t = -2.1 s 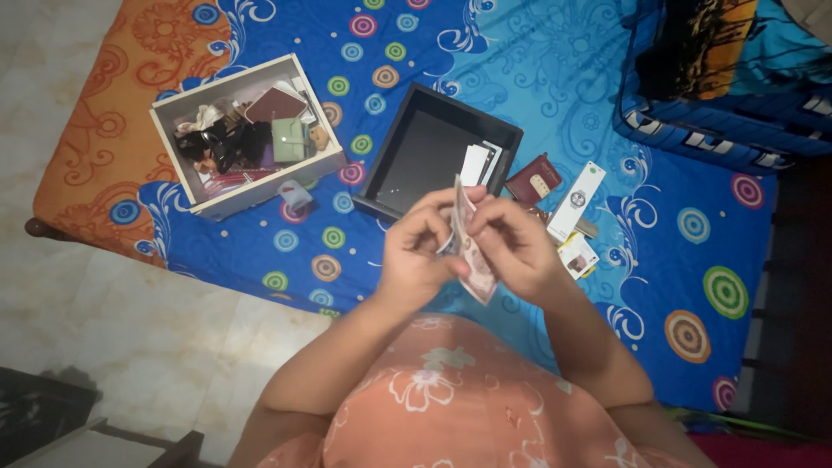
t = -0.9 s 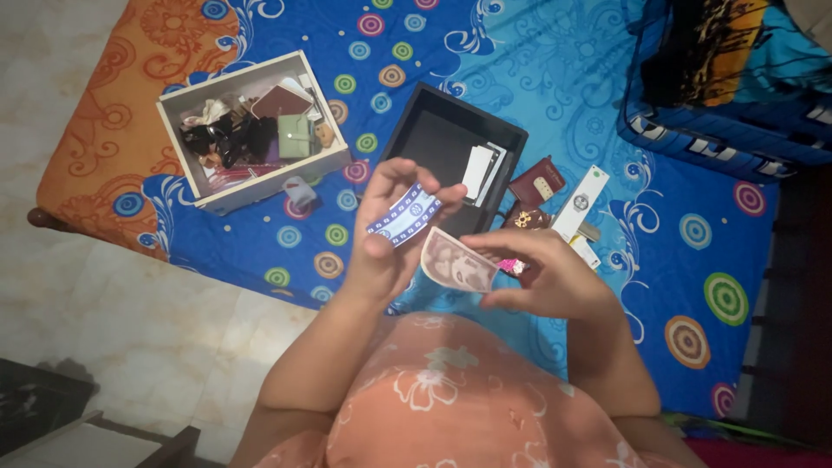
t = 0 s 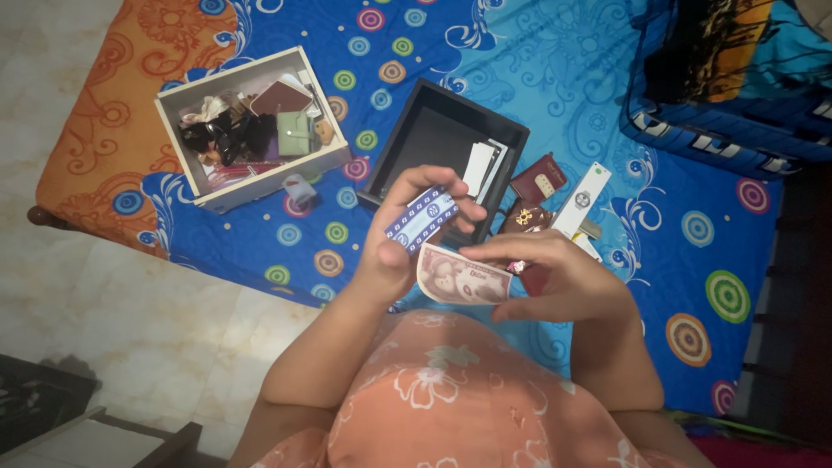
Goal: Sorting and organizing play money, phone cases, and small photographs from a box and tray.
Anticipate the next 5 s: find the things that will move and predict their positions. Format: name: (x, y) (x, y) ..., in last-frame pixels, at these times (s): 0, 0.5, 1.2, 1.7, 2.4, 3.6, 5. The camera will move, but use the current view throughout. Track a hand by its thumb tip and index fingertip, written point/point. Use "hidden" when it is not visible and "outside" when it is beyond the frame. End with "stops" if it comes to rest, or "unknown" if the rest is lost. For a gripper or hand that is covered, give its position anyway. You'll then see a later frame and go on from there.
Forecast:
stack of pink play money: (463, 278) (472, 277) (473, 246) (463, 241) (463, 235) (453, 221) (434, 228)
blue and white paper money band: (421, 220) (420, 221) (422, 219) (414, 213) (412, 206) (404, 194) (419, 219)
left hand: (381, 258)/(447, 175) (375, 255)/(451, 176) (385, 251)/(458, 175) (390, 240)/(441, 168) (354, 189)/(430, 160) (349, 171)/(405, 164) (436, 232)/(427, 179)
right hand: (498, 326)/(468, 255) (509, 326)/(477, 252) (487, 294)/(483, 224) (470, 280)/(477, 210) (471, 267)/(482, 210) (461, 259)/(461, 237) (450, 298)/(491, 195)

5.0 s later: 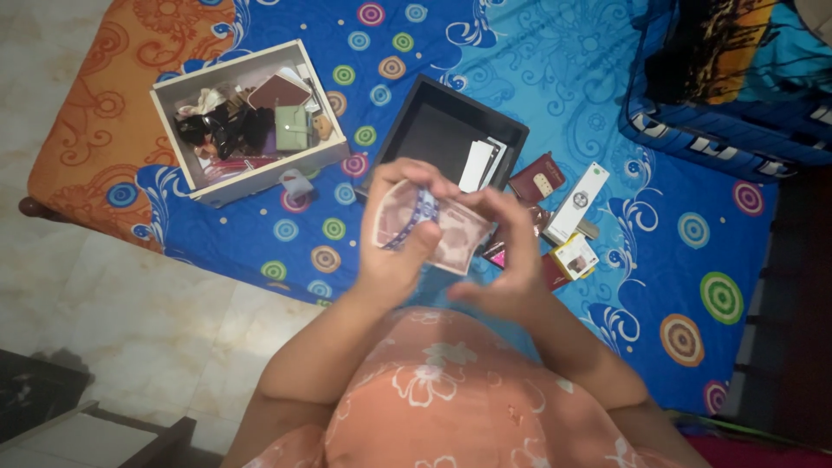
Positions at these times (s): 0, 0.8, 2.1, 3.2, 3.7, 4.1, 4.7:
stack of pink play money: (432, 226) (408, 217) (419, 215) (584, 229) stops
blue and white paper money band: (416, 217) (438, 224) (420, 217) (581, 212) stops
black drawer tray: (447, 148) (447, 148) (447, 148) (384, 196) (429, 215) (436, 219) (437, 223)
white-backed photo strip: (476, 164) (476, 164) (476, 164) (476, 164) (476, 164) (502, 105) (490, 106)
left hand: (434, 230)/(426, 176) (475, 242)/(466, 203) (443, 206)/(445, 192) (408, 241)/(395, 234) (441, 257)/(434, 250) (447, 254)/(443, 248) (448, 254)/(444, 249)
right hand: (447, 296)/(490, 193) (484, 220)/(462, 192) (473, 239)/(461, 231) (507, 216)/(499, 217) (445, 211)/(467, 192) (458, 213)/(491, 202) (450, 215)/(481, 205)

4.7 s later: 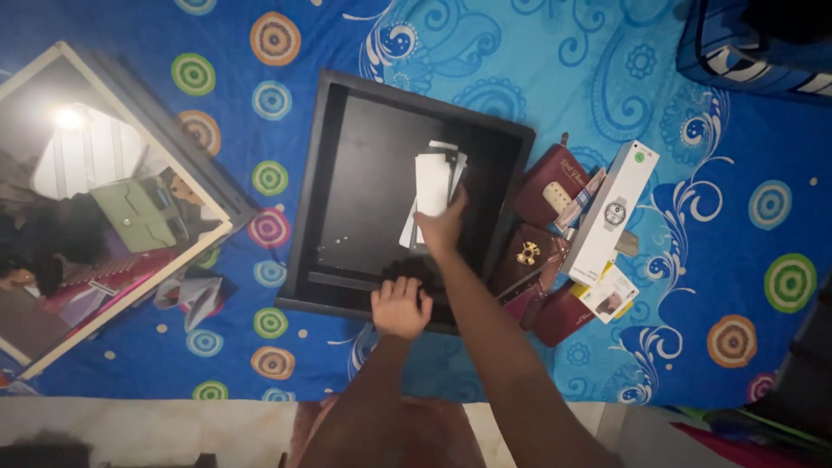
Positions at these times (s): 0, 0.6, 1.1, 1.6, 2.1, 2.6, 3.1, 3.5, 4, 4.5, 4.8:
black drawer tray: (406, 205) outside stops
white-backed photo strip: (433, 185) (436, 321) (444, 351) (471, 389) (479, 394) (471, 425) (447, 454) (462, 440) (457, 404) (460, 398) (451, 395)
white-backed photo strip: hidden (422, 254) (412, 283) (444, 298) (456, 301) (444, 333) (429, 376) (448, 368) (450, 340) (458, 334) (452, 331)
black speckled photo sleeve: hidden hidden hidden hidden hidden hidden outside (336, 454) outside outside outside
black LOYAL photo sleeve: hidden (419, 411) (389, 428) (415, 462) (421, 437) outside outside outside (421, 454) (424, 449) (419, 447)
pale blue and grey photo sleeve: hidden (391, 332) (357, 433) outside (376, 456) outside outside outside stops
left hand: (424, 293)/(417, 284) (385, 279)/(427, 268) (413, 314)/(404, 293) (415, 327)/(409, 302) (391, 317)/(400, 300) (413, 354)/(405, 332) (376, 396)/(357, 381) (351, 369)/(351, 361) (304, 392)/(333, 395) (387, 400)/(348, 382) (358, 404)/(368, 376)
right hand: (419, 213)/(460, 186) (432, 295)/(441, 268) (443, 306)/(449, 298) (455, 329)/(461, 313) (461, 334)/(470, 319) (452, 359)/(458, 337) (445, 390)/(455, 372) (456, 381)/(468, 367) (451, 365)/(461, 356) (453, 359)/(472, 352) (451, 365)/(470, 352)

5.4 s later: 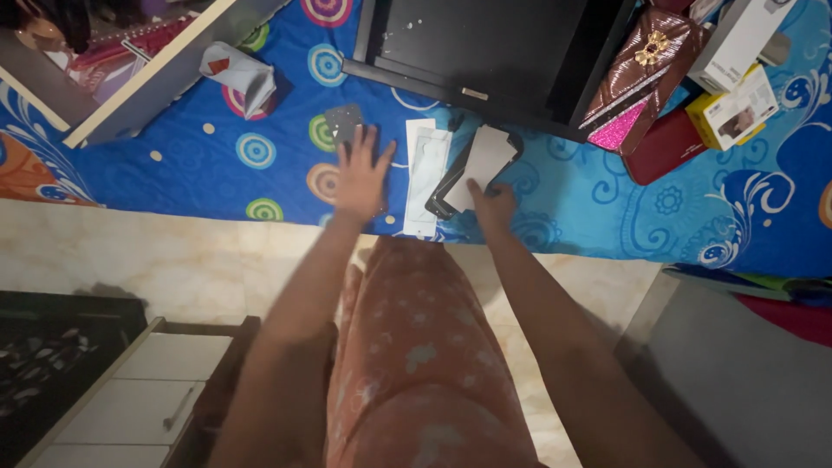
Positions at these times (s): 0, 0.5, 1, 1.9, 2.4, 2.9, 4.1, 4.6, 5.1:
white-backed photo strip: (484, 175) (495, 178) (533, 203) (526, 159) stops
white-backed photo strip: (482, 149) (471, 158) (464, 160) (493, 180) (494, 200) (528, 173) (536, 176) stops
white-backed photo strip: hidden hidden hidden (457, 150) (454, 159) (457, 158) (514, 190) (503, 189) (499, 190)
black LOYAL photo sleeve: (450, 182) (452, 153) (452, 153) (452, 153) (452, 153) (452, 153) (458, 162) (429, 162) (422, 166)
left hand: (374, 182)/(398, 144) (439, 184)/(443, 160) (447, 181)/(432, 152) (456, 188)/(465, 176) (452, 185)/(446, 176) (451, 191)/(445, 170) (446, 199)/(426, 157) (399, 174)/(398, 171) (392, 162)/(445, 176)
right hand: (468, 180)/(492, 184) (488, 194)/(495, 193) (523, 198)/(505, 199) (493, 187)/(512, 167) (498, 193)/(496, 189) (513, 182)/(544, 169) (520, 184)/(520, 180) (510, 187)/(512, 182) (505, 186)/(507, 182)

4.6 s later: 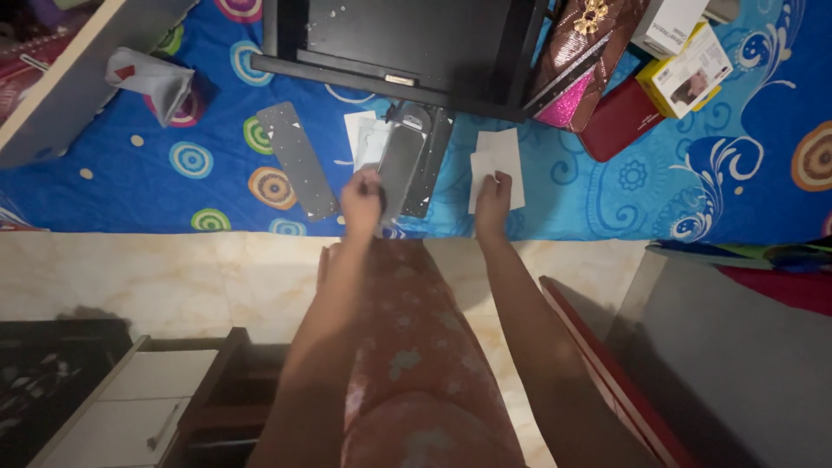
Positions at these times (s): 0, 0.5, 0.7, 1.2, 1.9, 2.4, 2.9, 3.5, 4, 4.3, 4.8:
white-backed photo strip: (484, 179) (479, 181) (480, 181) (479, 178) (484, 177) (491, 171) (488, 169) (477, 153) (470, 160) stops
black LOYAL photo sleeve: (400, 161) (390, 167) (374, 165) (312, 173) (304, 166) (304, 166) (304, 166) (304, 166) (304, 166) (302, 163) (282, 156)
black speckled photo sleeve: (430, 165) (430, 165) (430, 165) (430, 165) (430, 165) (429, 153) (385, 179) (377, 172) (361, 167) (398, 182) (403, 183)
left hand: (376, 174)/(375, 171) (365, 164)/(420, 172) (355, 168)/(398, 167) (345, 181)/(303, 182) (406, 184)/(376, 165) (425, 182)/(409, 142) (400, 170)/(411, 194) (385, 186)/(382, 188) (387, 188)/(395, 190) (346, 170)/(285, 170) (286, 174)/(333, 133)
right hand: (491, 177)/(493, 171) (486, 176)/(489, 171) (488, 174)/(491, 169) (489, 176)/(500, 163) (495, 177)/(511, 164) (497, 177)/(515, 165) (495, 175)/(509, 161) (487, 168)/(501, 143) (404, 170)/(409, 163) (442, 171)/(440, 167) (446, 168)/(441, 165)

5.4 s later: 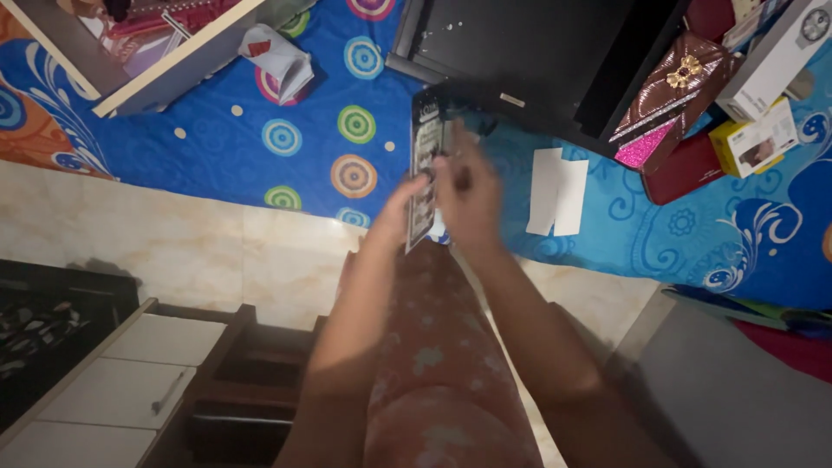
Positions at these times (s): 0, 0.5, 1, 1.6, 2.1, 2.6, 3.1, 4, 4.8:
black LOYAL photo sleeve: (424, 169) (400, 143) (386, 142) (381, 146) (381, 146) (381, 146) (381, 146) (391, 152) (430, 159)
pale blue and grey photo sleeve: (449, 175) (446, 181) (445, 179) (470, 215) (468, 222) (467, 219) (416, 194) (380, 172) (413, 206)
left hand: (419, 180)/(447, 155) (434, 176)/(406, 144) (411, 160)/(366, 143) (431, 196)/(431, 193) (454, 211)/(458, 207) (454, 210)/(456, 204) (403, 190)/(404, 193) (382, 160)/(396, 161) (416, 197)/(438, 171)
right hand: (442, 158)/(453, 128) (468, 165)/(466, 147) (443, 181)/(461, 174) (483, 219)/(487, 214) (483, 240)/(478, 236) (482, 236)/(475, 230) (484, 229)/(494, 198) (479, 228)/(482, 203) (424, 213)/(428, 190)

